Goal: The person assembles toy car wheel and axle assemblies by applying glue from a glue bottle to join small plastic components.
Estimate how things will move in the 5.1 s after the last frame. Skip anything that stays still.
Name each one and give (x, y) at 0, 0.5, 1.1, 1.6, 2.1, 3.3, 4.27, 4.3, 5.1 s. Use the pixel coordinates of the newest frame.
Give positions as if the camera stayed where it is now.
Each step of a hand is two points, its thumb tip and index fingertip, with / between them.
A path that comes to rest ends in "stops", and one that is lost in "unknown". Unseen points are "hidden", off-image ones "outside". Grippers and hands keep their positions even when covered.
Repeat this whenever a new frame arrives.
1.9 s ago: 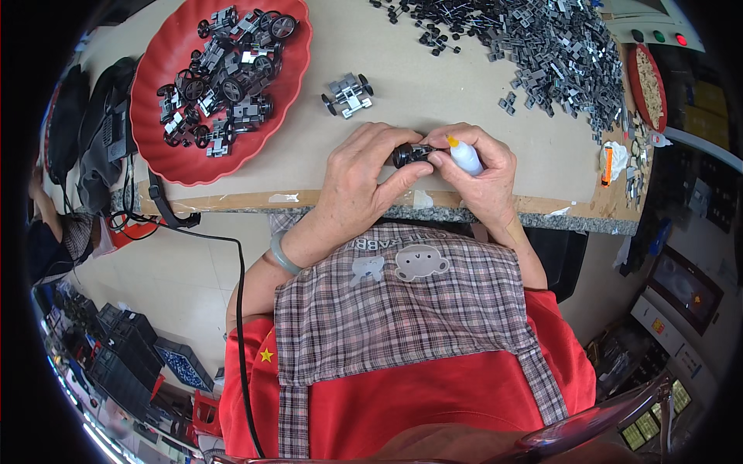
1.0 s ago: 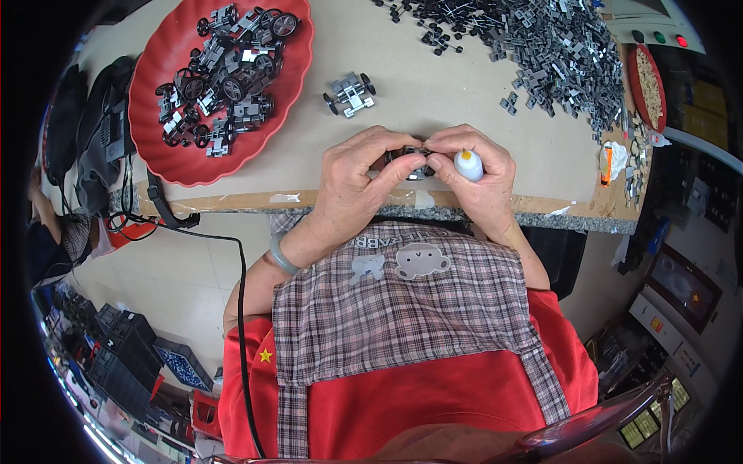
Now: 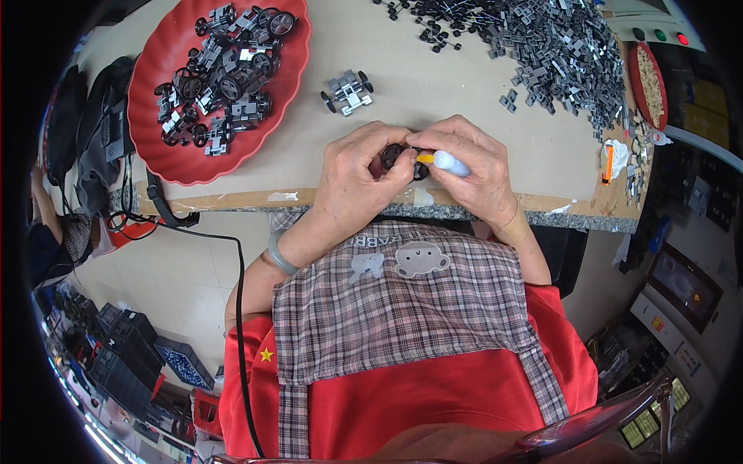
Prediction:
white glue bottle with yellow nozzle: (448, 162) (482, 139) (458, 152) (461, 161) (458, 161) (497, 139) (464, 153) stops
gray toy car chassis with black wheels: (405, 162) (409, 164) (407, 197) (407, 197) (407, 197) (400, 154) (410, 140) (410, 140) (411, 149)
thin axle with small black wheels: (411, 146) (440, 138) (423, 142) (419, 144) (419, 146) (457, 124) (438, 134) (438, 134) (423, 134)
left hand: (409, 155)/(409, 139) (399, 143)/(410, 131) (408, 142)/(407, 144) (412, 148)/(409, 144) (410, 152)/(410, 145) (400, 163)/(394, 149) (417, 145)/(413, 110) (417, 145)/(415, 110) (414, 139)/(423, 125)
right hand: (424, 161)/(415, 136) (447, 144)/(452, 125) (422, 152)/(429, 135) (428, 158)/(432, 137) (425, 158)/(431, 140) (462, 134)/(472, 124) (439, 145)/(444, 125) (439, 144)/(444, 124) (429, 143)/(439, 128)

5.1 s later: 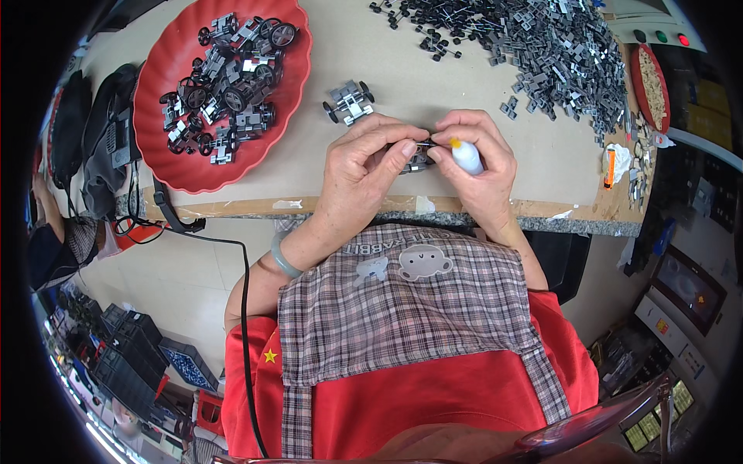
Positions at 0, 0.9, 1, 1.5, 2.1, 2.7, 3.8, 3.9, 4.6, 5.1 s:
white glue bottle with yellow nozzle: (466, 155) (446, 174) (449, 173) (463, 157) (444, 170) (437, 169) (451, 177) (451, 181) (449, 181) (460, 167)
gray toy car chassis with black wheels: (412, 158) (407, 160) (407, 160) (409, 157) (403, 156) (399, 153) (399, 190) (399, 191) (401, 193) (399, 178)
thin axle with small black wheels: (424, 143) (414, 143) (414, 143) (417, 141) (413, 145) (407, 143) (421, 158) (422, 161) (421, 160) (420, 138)
left hand: (415, 148)/(424, 134) (404, 148)/(413, 136) (405, 147)/(413, 136) (406, 145)/(414, 132) (407, 157)/(411, 138) (390, 156)/(404, 134) (413, 155)/(415, 151) (414, 157)/(415, 153) (411, 161)/(414, 155) (411, 150)/(413, 141)
right hand: (430, 151)/(439, 136) (418, 149)/(429, 140) (419, 149)/(429, 139) (422, 150)/(428, 132) (424, 153)/(430, 136) (416, 151)/(425, 136) (419, 168)/(431, 149) (418, 170)/(430, 150) (414, 169)/(427, 152) (430, 152)/(436, 137)

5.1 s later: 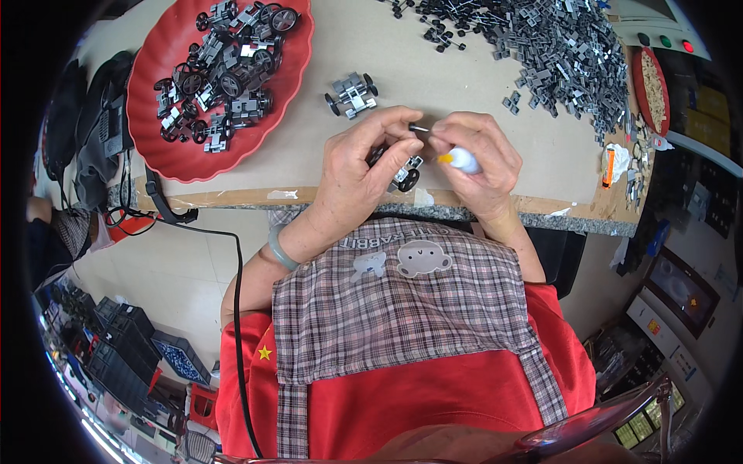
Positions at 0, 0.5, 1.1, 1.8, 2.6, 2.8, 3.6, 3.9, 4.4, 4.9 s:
white glue bottle with yellow nozzle: (462, 160) (469, 166) (452, 166) (465, 143) (460, 157) (455, 162) (449, 169) (441, 173) (439, 175) (451, 162)
gray toy car chassis with black wheels: (399, 169) (411, 148) (408, 151) (410, 159) (407, 163) (406, 160) (403, 155) (405, 158) (408, 162) (404, 152)
thin axle with small black wheels: (421, 129) (435, 141) (416, 139) (423, 145) (417, 145) (414, 143) (410, 141) (412, 142) (413, 145) (413, 138)
left hand: (412, 141)/(414, 132) (407, 152)/(421, 119) (409, 154)/(417, 129) (413, 149)/(420, 136) (405, 148)/(412, 136) (404, 146)/(410, 135) (406, 144)/(409, 128) (403, 145)/(413, 132) (401, 146)/(415, 130) (406, 151)/(408, 124)
right hand: (432, 144)/(438, 129) (438, 154)/(441, 136) (431, 155)/(432, 140) (423, 155)/(431, 137) (417, 151)/(424, 138) (416, 149)/(423, 136) (423, 153)/(429, 138) (417, 153)/(426, 141) (419, 156)/(426, 142) (425, 153)/(428, 130)

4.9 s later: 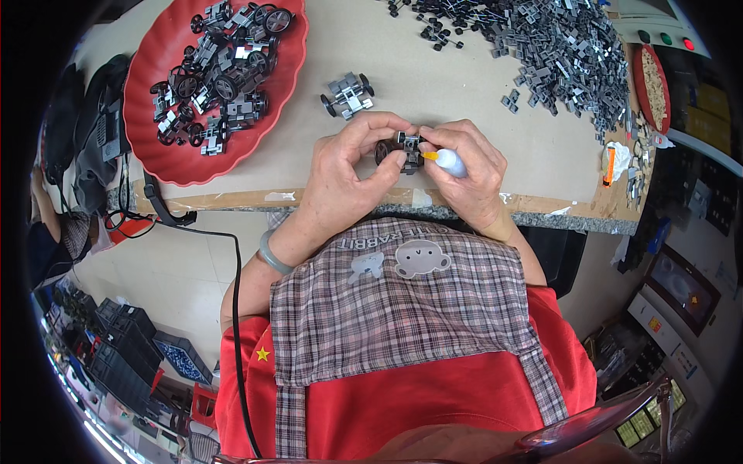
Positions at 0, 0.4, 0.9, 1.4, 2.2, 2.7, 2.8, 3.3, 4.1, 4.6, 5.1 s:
white glue bottle with yellow nozzle: (449, 162) (456, 170) (458, 158) (452, 150) (449, 167) (451, 168) (451, 168) (443, 184) (462, 163) (442, 162) (477, 139)
gray toy car chassis with black wheels: (402, 152) (406, 156) (400, 159) (404, 158) (403, 151) (403, 154) (403, 154) (402, 160) (403, 156) (400, 159) (396, 174)
thin axle with small black wheels: (410, 138) (413, 141) (411, 147) (414, 145) (412, 144) (411, 143) (411, 143) (410, 146) (412, 138) (411, 143) (431, 133)
left hand: (403, 151)/(405, 124) (397, 147)/(407, 127) (394, 150)/(407, 133) (396, 151)/(411, 136) (415, 159)/(413, 133) (409, 156)/(411, 132) (409, 155)/(410, 131) (407, 155)/(411, 137) (399, 147)/(404, 130) (398, 150)/(406, 131) (411, 137)/(423, 132)
right hand: (423, 153)/(425, 129) (420, 154)/(431, 140) (420, 159)/(424, 143) (418, 153)/(423, 136) (424, 158)/(427, 137) (424, 157)/(428, 139) (424, 157)/(429, 139) (421, 160)/(425, 147) (427, 156)/(428, 129) (422, 153)/(410, 131) (434, 142)/(447, 125)

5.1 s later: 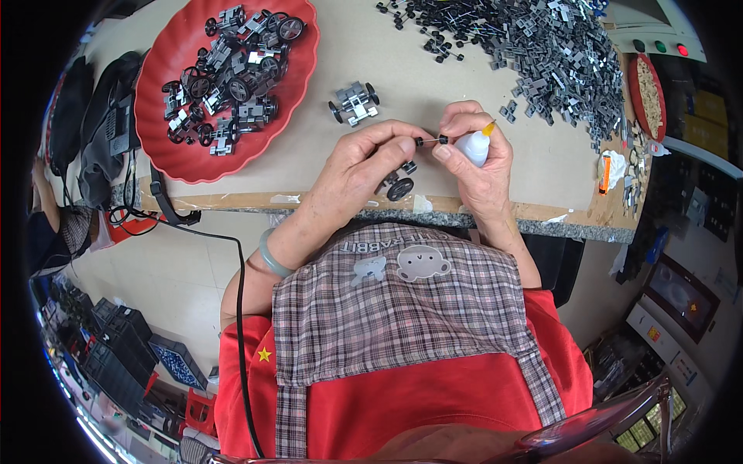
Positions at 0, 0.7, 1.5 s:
white glue bottle with yellow nozzle: (475, 146) (457, 180) (464, 178)
thin axle with small black wheels: (431, 140) (419, 157) (422, 160)
left hand: (412, 144)/(423, 140) (412, 159)/(408, 156) (414, 162)/(412, 161)
right hand: (433, 149)/(446, 133) (421, 162)/(430, 151) (418, 171)/(431, 153)

